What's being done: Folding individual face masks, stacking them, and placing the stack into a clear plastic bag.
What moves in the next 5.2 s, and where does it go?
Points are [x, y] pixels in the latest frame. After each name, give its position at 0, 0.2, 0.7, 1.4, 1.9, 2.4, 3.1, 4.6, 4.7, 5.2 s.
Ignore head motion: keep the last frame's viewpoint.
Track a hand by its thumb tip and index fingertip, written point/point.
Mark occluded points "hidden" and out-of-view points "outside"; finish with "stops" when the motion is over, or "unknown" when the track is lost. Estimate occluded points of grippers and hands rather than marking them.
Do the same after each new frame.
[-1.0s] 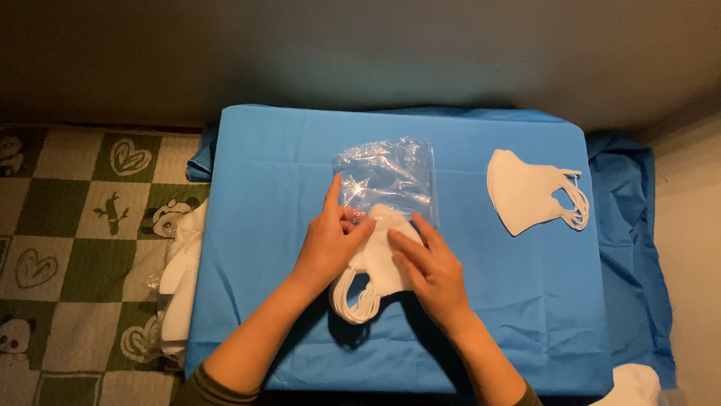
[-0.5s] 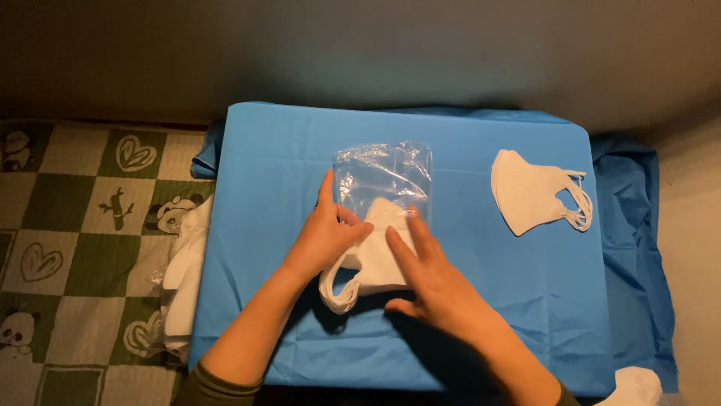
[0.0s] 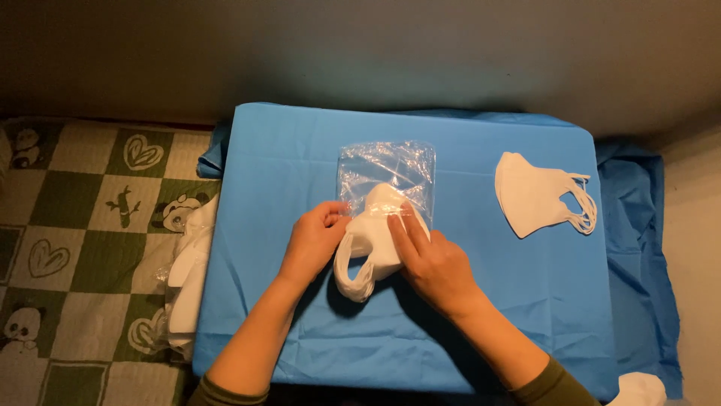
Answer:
stack of folded white face masks: [379, 235] [378, 229] [382, 216] [374, 191] [369, 189] [368, 192] [383, 209] stops
clear plastic bag: [386, 180] [381, 179] [380, 179] [370, 183] [365, 187] [366, 193] [377, 213] stops
left hand: [353, 220]/[350, 209] [349, 226]/[354, 217] [344, 231]/[349, 219] [353, 254]/[336, 205] [356, 268]/[317, 205] [363, 254]/[352, 197] [357, 228]/[364, 200] [394, 253]/[400, 221] [369, 259]/[382, 238] [340, 248]/[350, 249]
right hand: [406, 244]/[392, 217] [414, 237]/[379, 214] [405, 227]/[355, 202] [384, 212]/[349, 177] [392, 217]/[373, 185] [383, 249]/[373, 231] [392, 236]/[379, 218] [394, 314]/[391, 285] [418, 315]/[409, 297] [415, 286]/[409, 263]

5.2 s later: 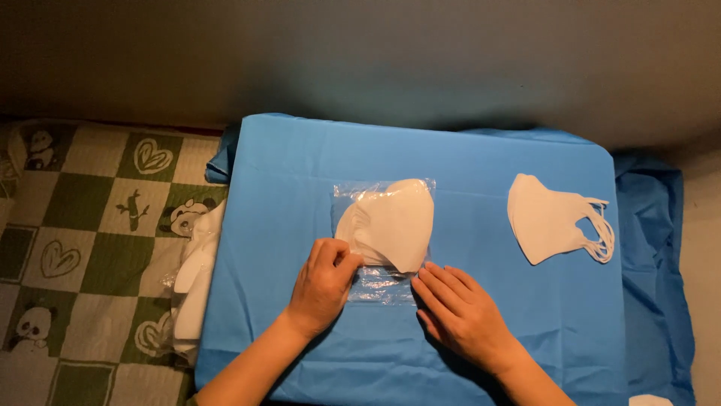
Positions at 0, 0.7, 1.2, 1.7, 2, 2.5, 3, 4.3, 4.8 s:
stack of folded white face masks: [390, 226] [384, 229] [386, 228] [383, 238] [382, 253] [315, 297] [159, 280] hidden hidden
clear plastic bag: [384, 230] [381, 228] [383, 228] [379, 237] [379, 252] [314, 296] [161, 279] hidden hidden
left hand: [344, 263]/[355, 266] [349, 266]/[340, 273] [349, 254]/[333, 255] [360, 268]/[354, 249] [365, 287]/[364, 256] [283, 344]/[302, 303] [169, 343]/[161, 308] [410, 341]/[389, 306] [447, 352]/[434, 321]
right hand: [419, 306]/[414, 284] [430, 264]/[424, 266] [419, 259]/[425, 264] [418, 262]/[427, 241] [417, 276]/[419, 268] [377, 306]/[361, 311] [464, 287]/[452, 275] [612, 357]/[639, 328] [618, 372]/[597, 323]

